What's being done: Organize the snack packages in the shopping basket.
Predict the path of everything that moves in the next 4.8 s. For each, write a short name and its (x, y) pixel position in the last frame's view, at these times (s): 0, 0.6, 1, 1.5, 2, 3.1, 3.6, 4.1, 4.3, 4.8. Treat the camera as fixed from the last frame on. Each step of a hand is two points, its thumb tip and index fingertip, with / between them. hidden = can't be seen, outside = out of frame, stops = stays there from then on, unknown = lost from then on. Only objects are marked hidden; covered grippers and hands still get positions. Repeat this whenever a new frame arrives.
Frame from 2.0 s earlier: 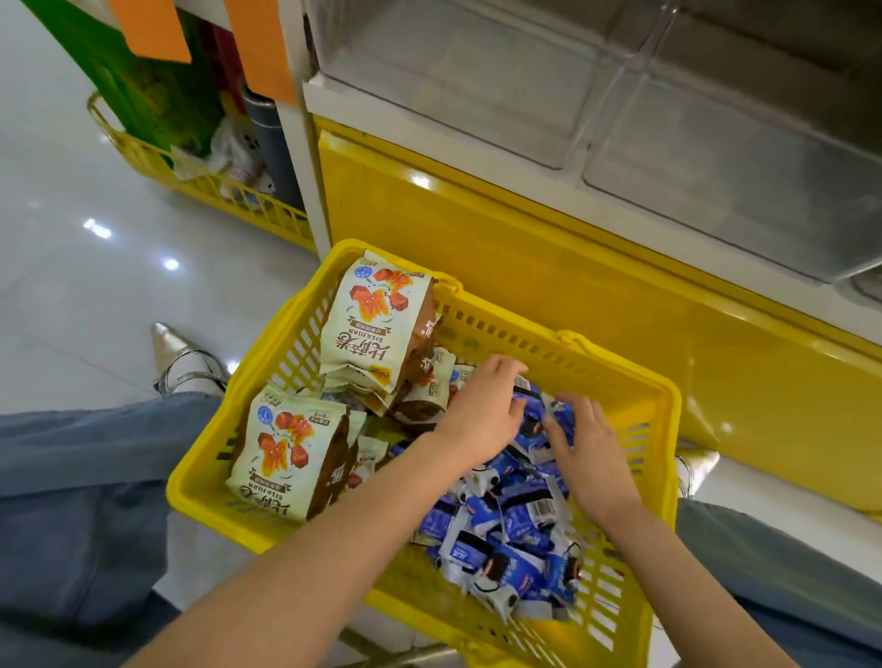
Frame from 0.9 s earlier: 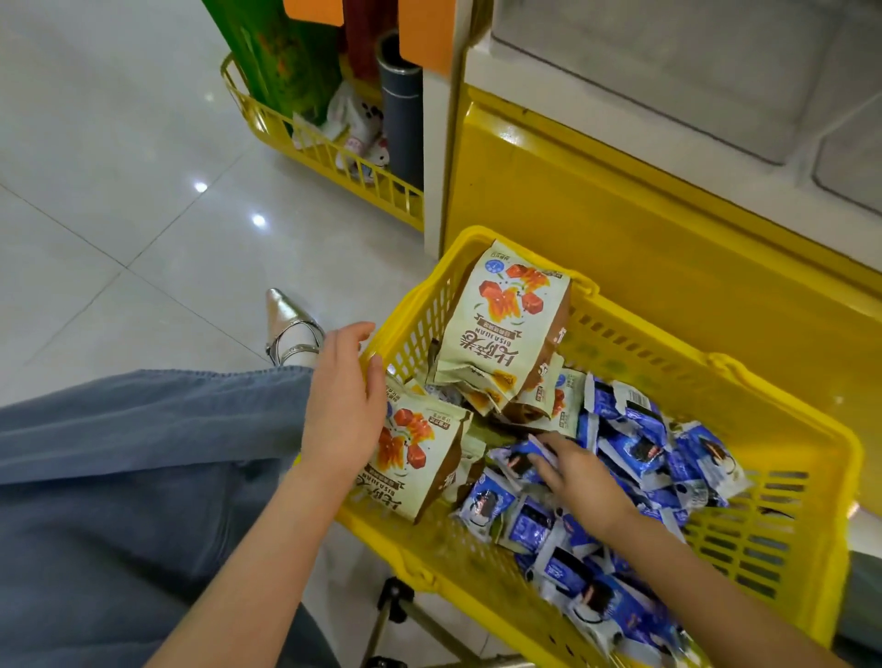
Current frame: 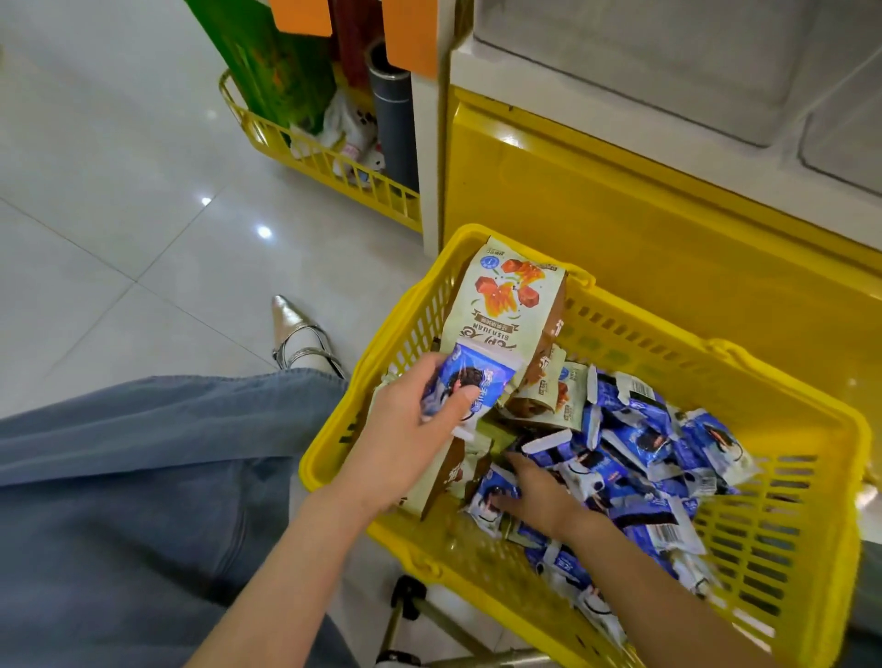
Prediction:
cream and brown snack bag: hidden (538, 515) (538, 515) (538, 515) (538, 514) (598, 451) (491, 284) (467, 286) (466, 284) (482, 279)
small blue cookie packet: (469, 386) (628, 422) (691, 396) hidden hidden hidden hidden hidden hidden hidden
small blue cookie packet: (493, 496) (675, 440) hidden hidden hidden hidden hidden hidden hidden hidden
bunch of small blue cookie packets: (627, 482) (627, 482) (627, 482) (619, 511) (614, 510) (589, 514) stops
left hand: (478, 384)/(477, 361) (630, 427)/(622, 407) (685, 401)/(694, 356) (545, 493)/(541, 460) (537, 485)/(539, 483) (477, 344)/(476, 314) (389, 346)/(382, 368) (383, 324)/(393, 326) (438, 270)/(437, 231) (474, 290)/(463, 239)
right hand: (488, 493)/(500, 446) (649, 443)/(663, 456) (756, 452)/(785, 413) (626, 528)/(647, 484) (626, 543)/(635, 503) (593, 466)/(632, 419) (512, 275)/(531, 299) (502, 281)/(497, 305) (558, 308)/(564, 314) (572, 404)/(579, 405)

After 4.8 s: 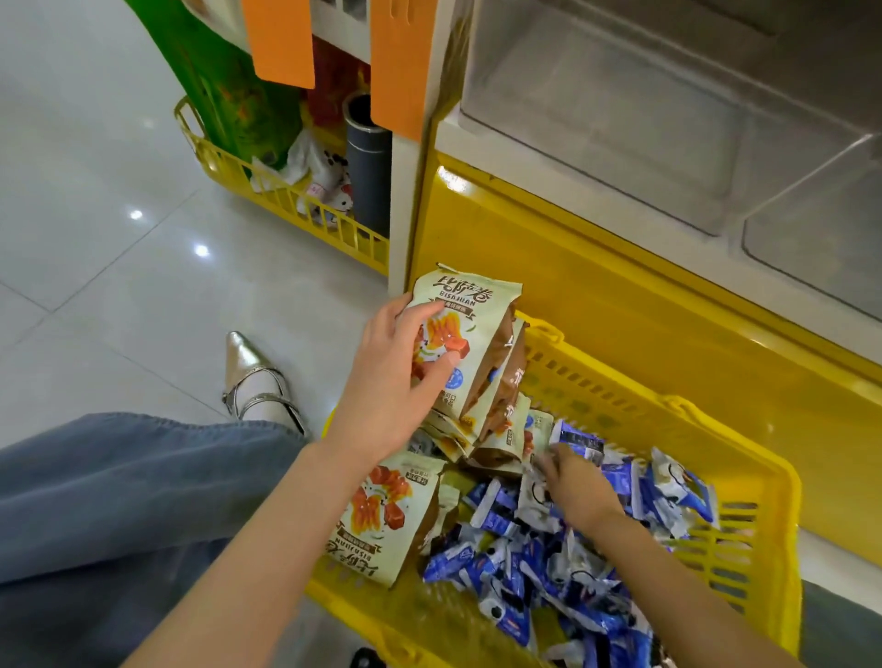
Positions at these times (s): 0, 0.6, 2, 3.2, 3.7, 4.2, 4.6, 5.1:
cream and brown snack bag: hidden hidden (433, 466) (375, 513) stops
cream and brown snack bag: (462, 337) (468, 347) (495, 563) (499, 473) (441, 398) stops
cream and brown snack bag: (537, 430) (545, 444) (559, 499) (559, 499) (559, 499) (549, 463) (585, 465) (581, 424)
cream and brown snack bag: hidden hidden hidden hidden (493, 434) (493, 434) (515, 436) (502, 470)
left hand: (455, 350)/(443, 298) (463, 360)/(449, 306) (371, 433)/(372, 414) (398, 330)/(403, 340) (397, 329)/(404, 339) (400, 327)/(401, 335) (558, 425)/(536, 359) (557, 393)/(546, 367)
right hand: (538, 454)/(543, 453) (554, 425)/(573, 449) (453, 456)/(476, 429) (516, 455)/(542, 441) (496, 365)/(523, 355) (533, 415)/(570, 433) (580, 425)/(579, 439) (603, 401)/(551, 390)

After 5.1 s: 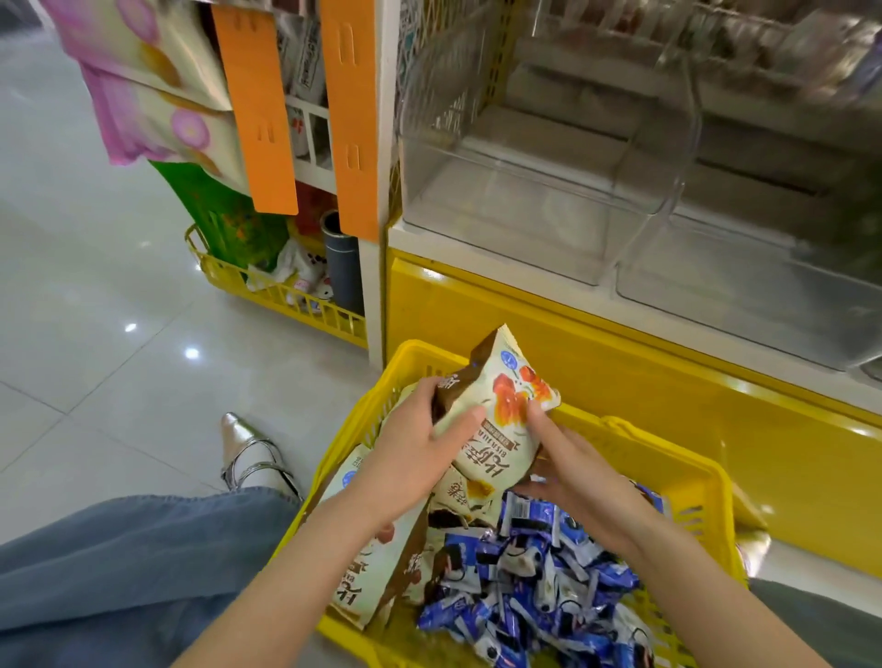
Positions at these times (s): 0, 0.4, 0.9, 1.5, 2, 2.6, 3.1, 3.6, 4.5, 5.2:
cream and brown snack bag: (493, 417) (426, 385) (442, 409) stops
cream and brown snack bag: (466, 496) (466, 496) (473, 475) (476, 468) (510, 458) (419, 393) stops
cream and brown snack bag: hidden hidden hidden hidden hidden (468, 498) (476, 481) (497, 480) (362, 517) (338, 519)
left hand: (486, 406)/(478, 389) (351, 414)/(351, 406) (354, 418)/(362, 437) (353, 418)/(364, 437) (329, 450)/(348, 468) (327, 454)/(343, 448) (355, 417)/(361, 431) (354, 416)/(358, 433) (351, 482)/(333, 449) (520, 504)/(523, 460)
right hand: (520, 408)/(494, 413) (442, 379)/(458, 384) (492, 456)/(497, 467) (483, 466)/(489, 474) (539, 440)/(554, 440) (480, 379)/(494, 379) (477, 486)/(487, 500) (509, 480)/(524, 493) (413, 475)/(422, 448) (573, 546)/(576, 516)

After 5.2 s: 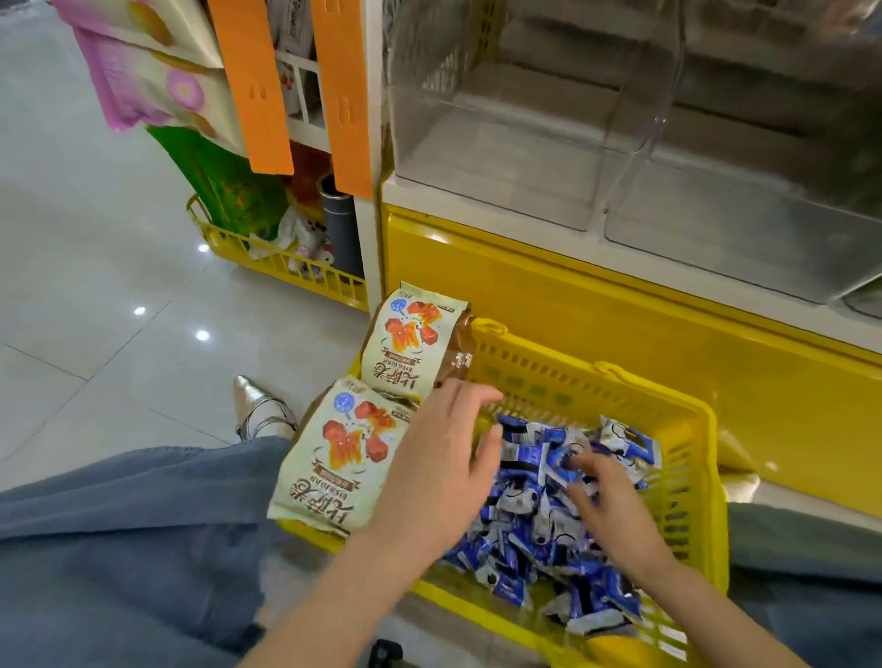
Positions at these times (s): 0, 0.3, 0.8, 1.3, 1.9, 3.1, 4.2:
small blue cookie packet: hidden hidden hidden (587, 488) (543, 479) (500, 467) (537, 473)
small blue cookie packet: hidden hidden hidden (623, 572) (623, 572) hidden (587, 572)
left hand: (505, 424)/(509, 387) (504, 482)/(489, 449) (481, 488)/(482, 469) (515, 456)/(500, 455) (565, 496)/(546, 456) (516, 475)/(497, 454) (543, 486)/(507, 450)
right hand: (564, 479)/(567, 454) (553, 526)/(564, 484) (585, 518)/(578, 496) (603, 458)/(606, 469) (596, 482)/(594, 473) (539, 507)/(544, 503) (557, 590)/(553, 533)

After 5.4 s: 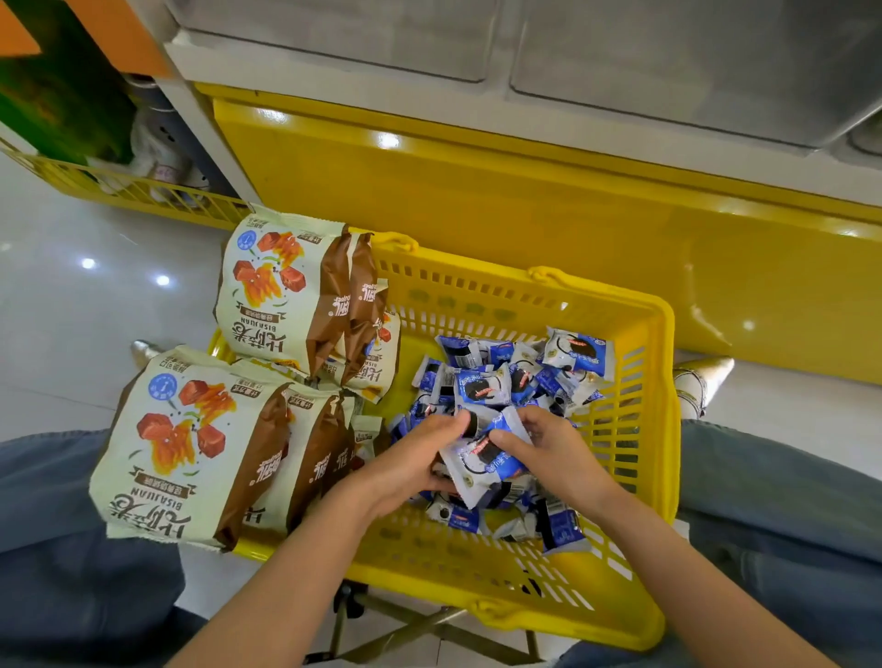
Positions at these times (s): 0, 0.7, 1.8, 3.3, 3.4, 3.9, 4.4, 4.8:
small blue cookie packet: (469, 424) (390, 335) (396, 314) (451, 329) (447, 334) (438, 353) stops
small blue cookie packet: (489, 452) (418, 344) (430, 317) (475, 337) (471, 349) hidden hidden hidden
small blue cookie packet: (482, 387) (482, 387) (482, 387) (512, 372) (510, 358) (483, 359) stops
bunch of small blue cookie packets: (517, 413) (502, 431) (481, 445) (481, 445) (481, 445) (482, 439) (486, 454) (487, 454)
left hand: (477, 415)/(479, 426) (425, 355)/(397, 340) (433, 327)/(401, 316) (459, 330)/(438, 321) (448, 339)/(432, 326) (448, 450)/(435, 433) (465, 507)/(441, 463) (474, 508)/(446, 457)
right hand: (488, 429)/(491, 431) (404, 450)/(429, 403) (485, 390)/(490, 359) (495, 382)/(539, 354) (491, 368)/(533, 336) (499, 440)/(498, 423) (520, 500)/(499, 487) (516, 483)/(499, 476)

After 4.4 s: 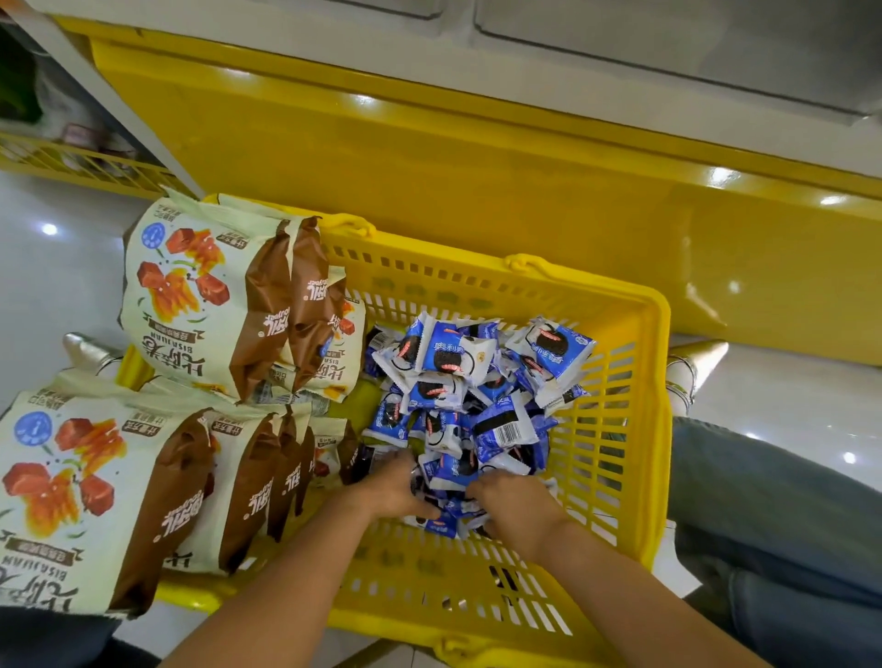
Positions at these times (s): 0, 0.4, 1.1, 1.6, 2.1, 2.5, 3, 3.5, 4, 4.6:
bunch of small blue cookie packets: (462, 455) (462, 456) (482, 442) (469, 421) (468, 413) (467, 422) (464, 434) (461, 423) (479, 423) (482, 433)
left hand: (439, 509)/(415, 459) (448, 511)/(421, 453) (468, 434)/(464, 400) (422, 340)/(399, 320) (447, 370)/(429, 346) (483, 452)/(482, 406) (437, 359)/(434, 332) (419, 348)/(375, 321) (479, 386)/(480, 349) (434, 402)/(427, 364)
right hand: (497, 503)/(476, 488) (492, 488)/(475, 478) (542, 381)/(543, 362) (507, 353)/(526, 319) (509, 367)/(524, 327) (490, 457)/(496, 404) (494, 373)/(509, 332) (481, 375)/(503, 331) (509, 375)/(512, 343) (544, 357)/(549, 331)

